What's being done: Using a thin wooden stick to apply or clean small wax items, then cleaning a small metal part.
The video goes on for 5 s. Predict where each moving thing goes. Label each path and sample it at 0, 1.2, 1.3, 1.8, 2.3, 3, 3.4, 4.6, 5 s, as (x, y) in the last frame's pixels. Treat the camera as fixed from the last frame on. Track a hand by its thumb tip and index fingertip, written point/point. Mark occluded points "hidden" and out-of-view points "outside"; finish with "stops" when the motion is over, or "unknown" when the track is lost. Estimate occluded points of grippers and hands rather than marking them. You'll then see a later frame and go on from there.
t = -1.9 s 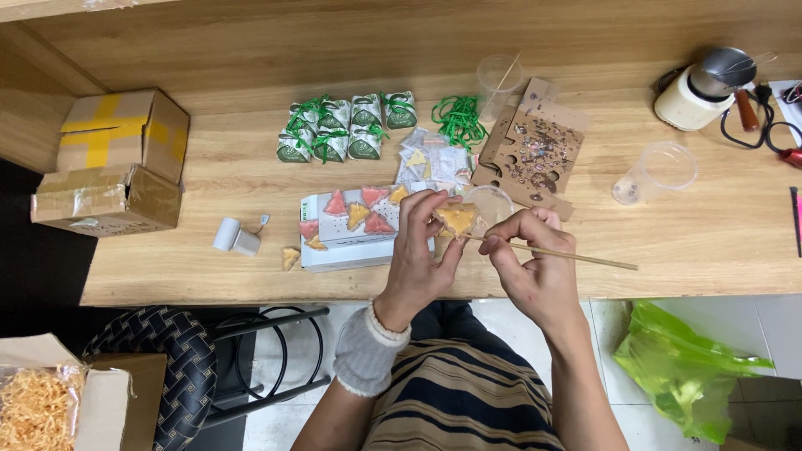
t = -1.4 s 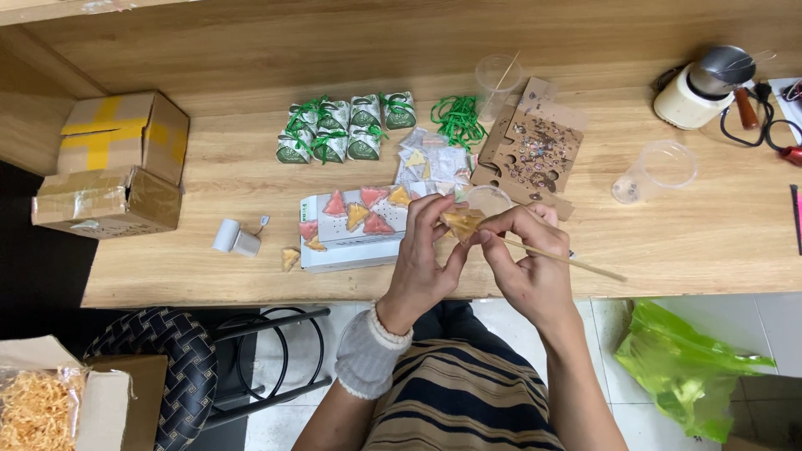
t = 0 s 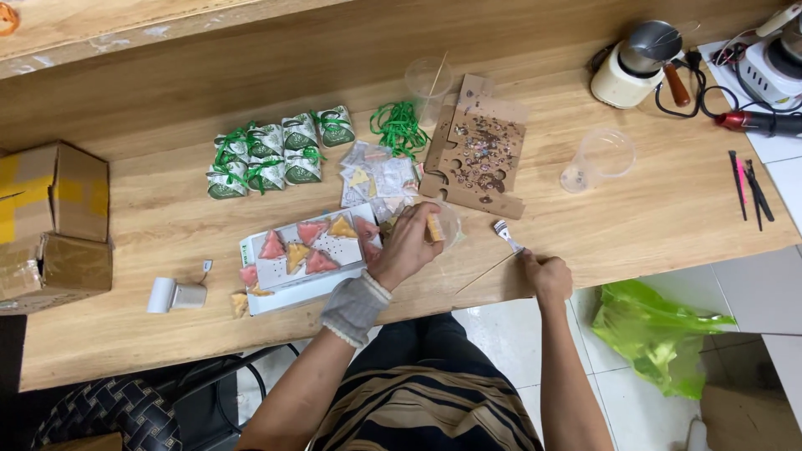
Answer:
yellow tree-shaped wax piece: (435, 228) (419, 223) (423, 223) (425, 223) (425, 224) (424, 223) (422, 224) (405, 240) (403, 249)
small flat brush with metal band: (510, 239) (457, 222) (471, 218) (488, 208) (487, 199) (479, 206) (482, 210) (516, 228) (516, 228)
left hand: (441, 242)/(436, 209) (430, 235)/(428, 201) (431, 237)/(429, 202) (433, 238)/(426, 191) (435, 239)/(422, 191) (433, 236)/(420, 190) (432, 236)/(419, 190) (408, 241)/(412, 226) (411, 240)/(414, 232)
right hand: (523, 251)/(543, 265) (486, 220)/(487, 234) (488, 217)/(489, 232) (487, 203)/(489, 217) (483, 206)/(487, 223) (474, 202)/(473, 216) (480, 205)/(483, 220) (430, 236)/(427, 223) (429, 239)/(426, 230)

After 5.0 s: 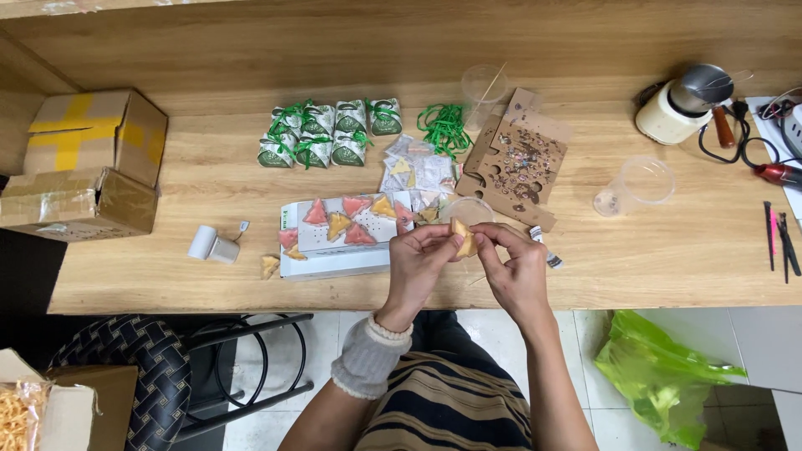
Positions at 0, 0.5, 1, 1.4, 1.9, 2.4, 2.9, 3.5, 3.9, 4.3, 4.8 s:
yellow tree-shaped wax piece: (462, 238) (463, 239) (474, 239) (505, 239) (491, 261) (492, 252) stops
small flat brush with metal band: (544, 247) (544, 247) (544, 247) (544, 247) (544, 247) (544, 247) (544, 247) (542, 249) (583, 252) (562, 240) (584, 232)
left hand: (458, 236)/(461, 229) (458, 238)/(460, 229) (454, 245)/(450, 228) (451, 242)/(459, 237) (413, 253)/(423, 243) (417, 253)/(426, 244) (423, 255)/(431, 250) (433, 253)/(442, 252) (429, 256)/(437, 254) (432, 254)/(440, 252) (438, 253)/(446, 253)
right hand: (479, 237)/(476, 228) (479, 237)/(477, 227) (466, 262)/(481, 229) (498, 257)/(510, 238) (487, 275)/(499, 262) (567, 261)/(569, 256) (567, 240)/(568, 236) (544, 263)/(565, 264) (598, 259)/(597, 257) (581, 245)/(577, 246) (603, 240)/(600, 238)

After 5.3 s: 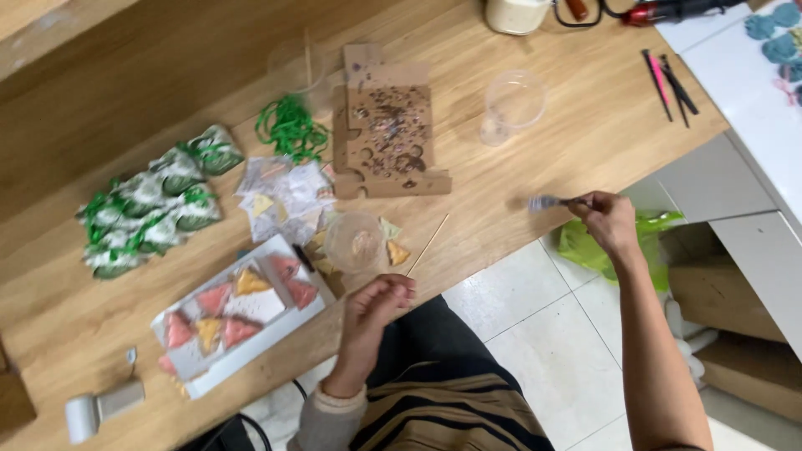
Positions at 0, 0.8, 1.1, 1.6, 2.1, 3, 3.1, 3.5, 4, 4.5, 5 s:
small flat brush with metal band: (556, 202) (647, 254) (662, 253) (617, 147) (544, 121) (553, 78) (526, 98) (510, 73) (505, 71) (650, 107) (661, 115)
clear plastic cup: (511, 105) (511, 105) (505, 98) (494, 75) (453, 81) stops
left hand: (398, 291)/(408, 291) (521, 151)/(455, 125) (514, 120)/(462, 90) (511, 117)/(451, 86) (497, 219)/(470, 202) stops
right hand: (577, 206)/(575, 206) (632, 258)/(625, 254) (650, 256)/(641, 252) (613, 146)/(612, 148) (535, 123)/(534, 125) (552, 80)/(547, 80) (535, 88)/(530, 88) (519, 68)/(511, 65) (508, 60)/(502, 66) (649, 110)/(646, 109) (665, 117)/(657, 117)

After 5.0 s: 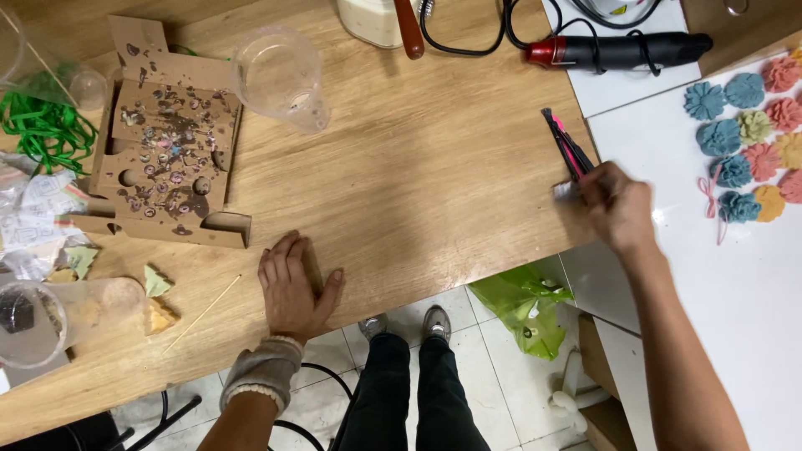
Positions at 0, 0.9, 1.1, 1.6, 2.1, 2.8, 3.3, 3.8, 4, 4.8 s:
small flat brush with metal band: (578, 190) (567, 202) (561, 242) (546, 252) (539, 254) (546, 256) (557, 235) (550, 219) (531, 208) (391, 175)
right hand: (596, 187)/(586, 184) (589, 202)/(587, 199) (584, 241)/(580, 236) (573, 254)/(571, 251) (573, 255)/(565, 252) (562, 260)/(556, 257) (569, 236)/(562, 234) (569, 224)/(563, 218) (559, 215)/(552, 208) (399, 166)/(396, 164)

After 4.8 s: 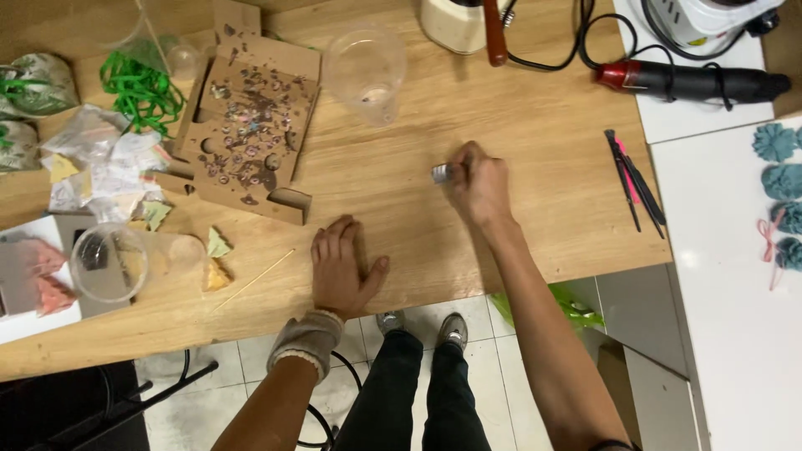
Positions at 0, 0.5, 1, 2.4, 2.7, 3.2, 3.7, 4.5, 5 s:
small flat brush with metal band: (451, 172) (386, 164) (370, 168) (378, 137) (380, 140) (360, 166) (353, 188) (357, 177) (348, 179)
clear plastic cup: (366, 73) (366, 73) (366, 73) (308, 84) (296, 74) stops
right hand: (461, 164)/(458, 161) (388, 159)/(385, 156) (389, 166)/(377, 159) (399, 127)/(390, 118) (394, 130)/(392, 126) (374, 158)/(363, 161) (369, 177)/(360, 176) (375, 174)/(358, 172) (363, 174)/(353, 169)

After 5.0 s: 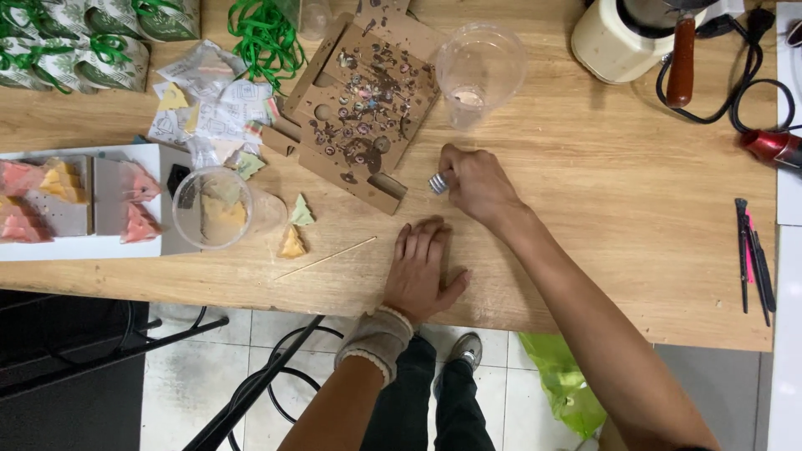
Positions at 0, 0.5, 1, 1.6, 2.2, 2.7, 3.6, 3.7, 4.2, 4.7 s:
small flat brush with metal band: (444, 180) (637, 295) (680, 331) (558, 157) (513, 135) (573, 171) (523, 214) (499, 213) (500, 206) (536, 231)
left hand: (468, 274)/(445, 229) (465, 205)/(424, 168) (477, 157)/(434, 116) (421, 250)/(410, 222) (435, 257)/(425, 226) (464, 233)/(452, 184) (436, 220)/(418, 182) (442, 227)/(427, 186) (449, 224)/(451, 173) (453, 212)/(461, 201)
right hand: (460, 179)/(452, 171) (636, 292)/(638, 291) (680, 325)/(682, 323) (571, 158)/(562, 153) (518, 132)/(509, 134) (570, 171)/(565, 171) (547, 215)/(533, 209) (516, 211)/(508, 207) (514, 203)/(505, 199) (541, 235)/(530, 228)

